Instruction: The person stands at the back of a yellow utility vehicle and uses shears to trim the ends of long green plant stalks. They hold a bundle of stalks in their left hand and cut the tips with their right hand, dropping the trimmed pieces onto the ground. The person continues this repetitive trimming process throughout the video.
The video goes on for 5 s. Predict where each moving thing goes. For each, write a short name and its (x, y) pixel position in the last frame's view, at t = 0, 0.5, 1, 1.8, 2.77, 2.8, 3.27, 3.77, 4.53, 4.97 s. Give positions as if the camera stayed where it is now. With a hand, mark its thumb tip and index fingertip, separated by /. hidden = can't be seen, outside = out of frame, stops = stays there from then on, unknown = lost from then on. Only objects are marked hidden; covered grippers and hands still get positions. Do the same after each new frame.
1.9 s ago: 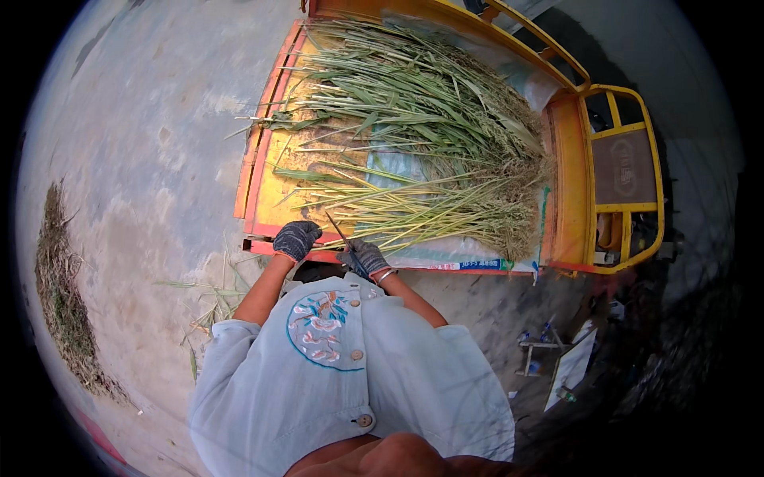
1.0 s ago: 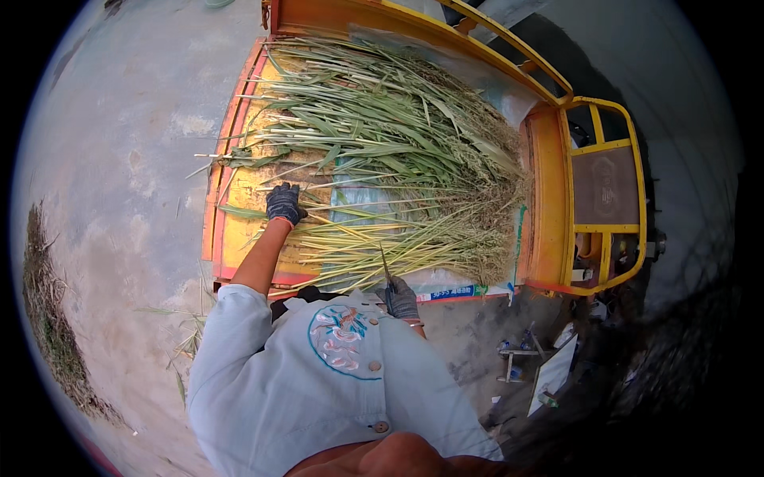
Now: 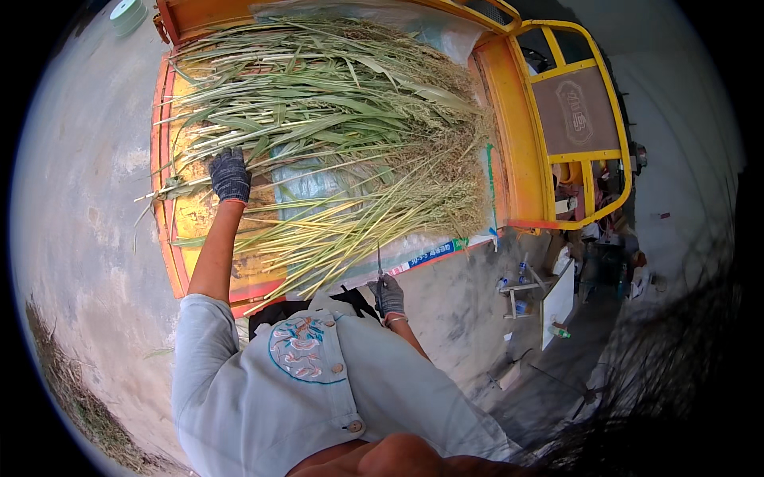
black metal shears: (380, 272) (398, 274) (399, 249) (374, 200) (381, 196) (379, 196) (373, 207) (361, 211) (316, 217) (296, 228)
bundle of trimmed yellow-green stalks: (362, 224) (372, 217) (382, 219) (365, 232) (342, 238) stops
left hand: (247, 169)/(240, 153) (361, 235)/(353, 197) (338, 239)/(345, 228) (336, 247)/(337, 233) (290, 195)/(290, 194) (292, 195)/(293, 193) (314, 183)/(309, 173) (260, 189)/(260, 188) (213, 210)/(210, 204) (209, 201)/(206, 199)
right hand: (371, 281)/(380, 277) (392, 278)/(393, 280) (391, 259)/(400, 249) (381, 213)/(385, 203) (384, 209)/(384, 200) (383, 210)/(383, 201) (377, 216)/(377, 212) (362, 225)/(365, 215) (323, 243)/(320, 226) (304, 252)/(297, 229)

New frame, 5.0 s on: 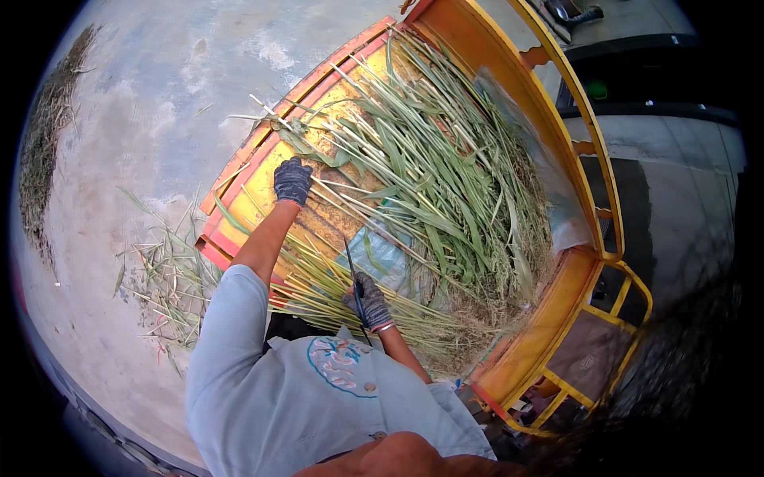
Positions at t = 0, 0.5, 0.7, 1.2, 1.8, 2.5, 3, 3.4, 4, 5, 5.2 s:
black metal shears: (355, 275) (352, 261) (338, 244) (323, 258) (340, 278) (232, 251) (216, 251) (216, 250) (395, 296) (386, 282) (383, 286)
pale stalk with seed head: (394, 212) (399, 198) (390, 213) (386, 228) hidden hidden hidden hidden hidden hidden hidden
long stalk with crumpled leaf: hidden hidden hidden (353, 168) (353, 168) (301, 227) (324, 243) (344, 252) (413, 271) hidden hidden
left hand: (308, 176)/(306, 170) (303, 174)/(301, 167) (302, 208)/(300, 202) (267, 202)/(264, 200) (259, 116)/(258, 112) (191, 209)/(189, 201) (202, 243)/(204, 231) (201, 251)/(200, 239) (290, 171)/(281, 167) (386, 260)/(380, 255) (379, 276)/(373, 270)
right hand: (343, 298)/(355, 276) (335, 284)/(349, 258) (323, 264)/(336, 242) (307, 275)/(321, 265) (328, 295)/(339, 284) (214, 273)/(231, 245) (207, 256)/(208, 261) (201, 268)/(206, 261) (384, 303)/(385, 298) (368, 291)/(380, 278) (365, 293)/(377, 284)

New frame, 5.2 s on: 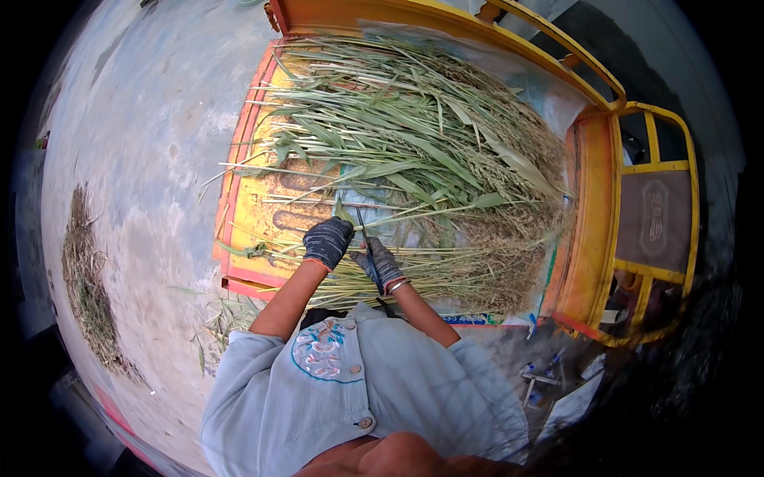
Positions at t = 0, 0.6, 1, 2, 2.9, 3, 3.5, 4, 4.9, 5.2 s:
black metal shears: (368, 244) (364, 258) (371, 244) (402, 253) (387, 251) (380, 251) (378, 235) (371, 260) (393, 257) (395, 256)
green stalk with broad leaf: (418, 215) (439, 232) stops
thin leafy green stalk: hidden hidden hidden hidden (387, 191) (379, 201) (382, 213) hidden hidden hidden
left hand: (352, 235)/(345, 233) (168, 230)/(145, 230) (305, 162)/(298, 150) (355, 195)/(352, 181) (321, 201)/(317, 192) (307, 211)/(304, 206) (308, 235)/(307, 229) (160, 273)/(146, 293) (330, 187)/(329, 180) (331, 169)/(329, 170)
right hand: (350, 257)/(364, 246) (352, 273)/(364, 265) (358, 257)/(370, 249) (386, 266)/(398, 258) (373, 266)/(385, 254) (365, 266)/(378, 253) (365, 249)/(377, 242) (359, 271)/(370, 261) (380, 267)/(390, 262) (384, 267)/(394, 260)

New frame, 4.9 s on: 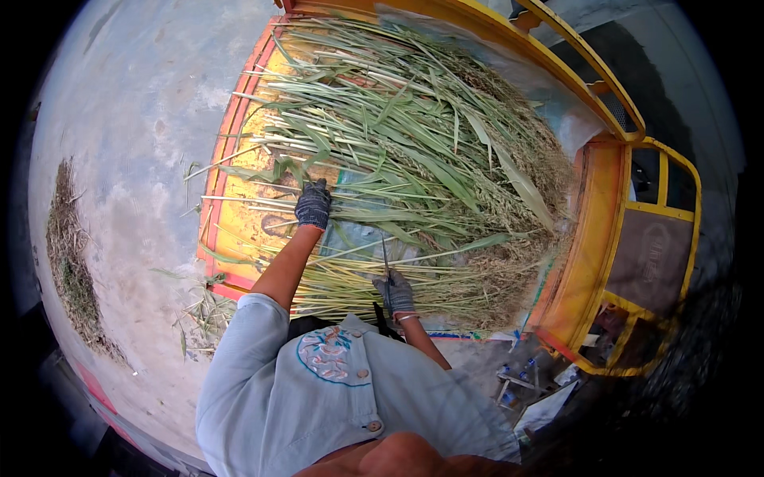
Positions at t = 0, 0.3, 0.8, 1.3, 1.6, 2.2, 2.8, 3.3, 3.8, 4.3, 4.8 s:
black metal shears: (388, 271) (390, 270) (388, 269) (393, 272) (403, 276) (405, 272) (377, 259) (384, 252) (391, 258) (419, 262) (422, 263)
long stalk with seed head: hidden hidden hidden hidden hidden hidden hidden hidden hidden (361, 210) (364, 256)
left hand: (326, 192)/(325, 184) (329, 172)/(326, 172) (147, 290)/(133, 303) (358, 182)/(351, 178) (358, 178)/(356, 172) (346, 155)/(344, 152) (341, 208)/(339, 197) (267, 198)/(257, 189) (349, 136)/(350, 136) (379, 220)/(388, 213) (394, 264)/(399, 256)
right hand: (375, 281)/(385, 275) (378, 281)/(389, 272) (375, 281)/(385, 273) (377, 284)/(388, 274) (389, 285)/(400, 277) (390, 284)/(400, 276) (362, 274)/(376, 258) (369, 266)/(382, 254) (377, 270)/(388, 259) (418, 264)/(415, 260) (428, 255)/(432, 251)

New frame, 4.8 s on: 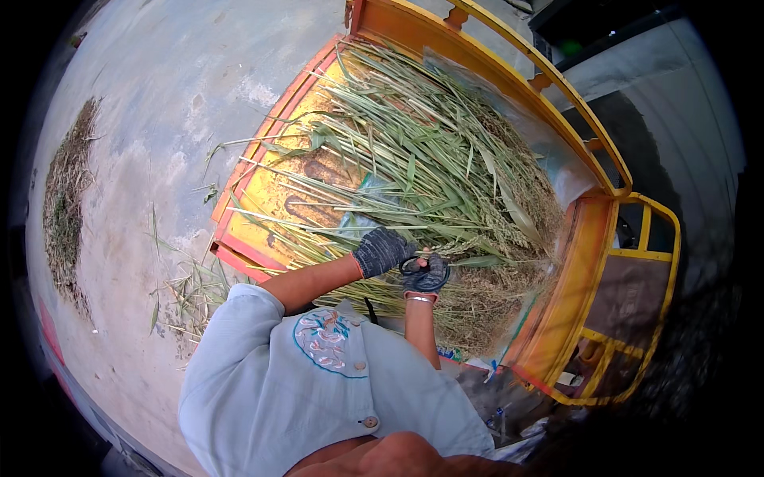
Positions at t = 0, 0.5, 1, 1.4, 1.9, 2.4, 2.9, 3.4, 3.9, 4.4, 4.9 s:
black metal shears: (425, 262) (451, 277) (469, 293) (379, 299) (359, 290) (358, 288) (407, 276) (411, 279) (398, 273) (379, 265) (373, 252)
long stalk with seed head: (376, 244) (373, 242) (382, 249) (396, 269) (401, 272) hidden hidden hidden hidden hidden hidden
left hand: (403, 255)/(408, 249) (345, 233)/(346, 231) (307, 236)/(306, 230) (319, 255)/(317, 249) (332, 278)/(327, 271) (160, 235)/(128, 223) (293, 174)/(287, 173) (380, 181)/(379, 182) (337, 197)/(336, 190) (332, 152)/(329, 148) (323, 173)/(318, 168)
right hand: (431, 256)/(435, 254) (460, 266)/(460, 268) (485, 285)/(476, 283) (364, 314)/(379, 300) (348, 296)/(356, 295) (346, 300)/(356, 291) (396, 277)/(399, 279) (399, 283)/(407, 283) (385, 281)/(393, 276) (366, 276)/(378, 268) (359, 267)/(371, 256)

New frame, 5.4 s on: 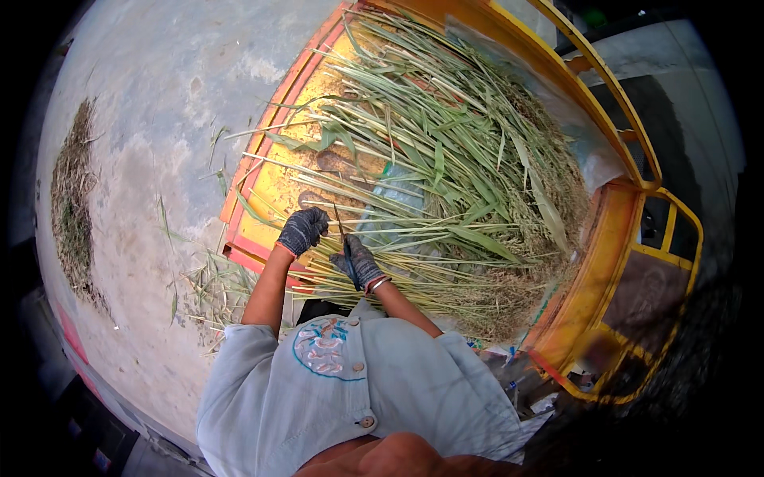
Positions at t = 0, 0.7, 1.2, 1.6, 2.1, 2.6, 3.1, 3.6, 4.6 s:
black metal shears: (344, 238) (336, 244) (346, 247) (364, 247) (314, 227) (309, 231) (375, 249) (380, 257) (414, 256)
slender green stalk: (400, 221) (393, 236) (408, 229) hidden hidden hidden hidden hidden hidden
pale stalk with folded leaf: hidden hidden hidden (386, 165) (365, 202) (371, 218) hidden hidden hidden
long pale bare stalk: hidden hidden hidden hidden hidden hidden hidden (357, 130) (344, 275)
left hand: (325, 222)/(326, 222) (324, 227)/(324, 227) (246, 165)/(235, 153) (315, 150)/(307, 142) (294, 200)/(290, 195) (290, 212)/(287, 207) (139, 211)/(128, 222) (291, 139)/(289, 140) (316, 285)/(308, 275)
right hand: (330, 258)/(344, 240) (321, 257)/(330, 245) (332, 262)/(343, 255) (349, 260)/(361, 252) (303, 242)/(313, 233) (299, 248)/(307, 244) (361, 258)/(368, 260) (365, 270)/(379, 262) (423, 257)/(413, 252)

